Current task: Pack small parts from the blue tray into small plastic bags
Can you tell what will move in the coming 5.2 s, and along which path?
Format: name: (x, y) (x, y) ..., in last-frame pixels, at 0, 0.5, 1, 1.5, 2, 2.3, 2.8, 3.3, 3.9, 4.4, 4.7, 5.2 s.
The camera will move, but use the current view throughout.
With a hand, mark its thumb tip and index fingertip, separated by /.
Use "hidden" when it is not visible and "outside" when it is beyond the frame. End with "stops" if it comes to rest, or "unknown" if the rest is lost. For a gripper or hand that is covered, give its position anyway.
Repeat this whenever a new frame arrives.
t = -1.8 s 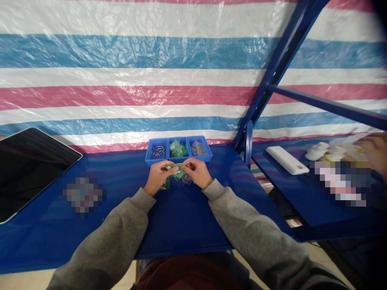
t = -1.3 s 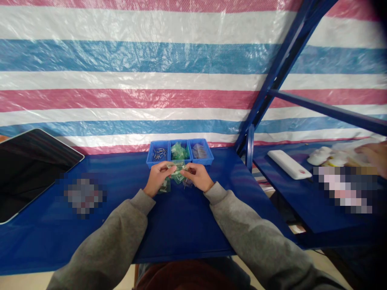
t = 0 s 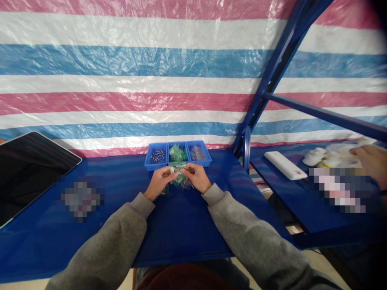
right hand: (181, 170)/(185, 174) (180, 172)/(185, 176) (181, 170)/(186, 174) (181, 171)/(184, 174) (180, 173)/(181, 174) (179, 177)/(180, 178) (180, 174)/(179, 176) (180, 175)/(179, 175) (180, 179)/(179, 180) (180, 175)/(181, 177) stops

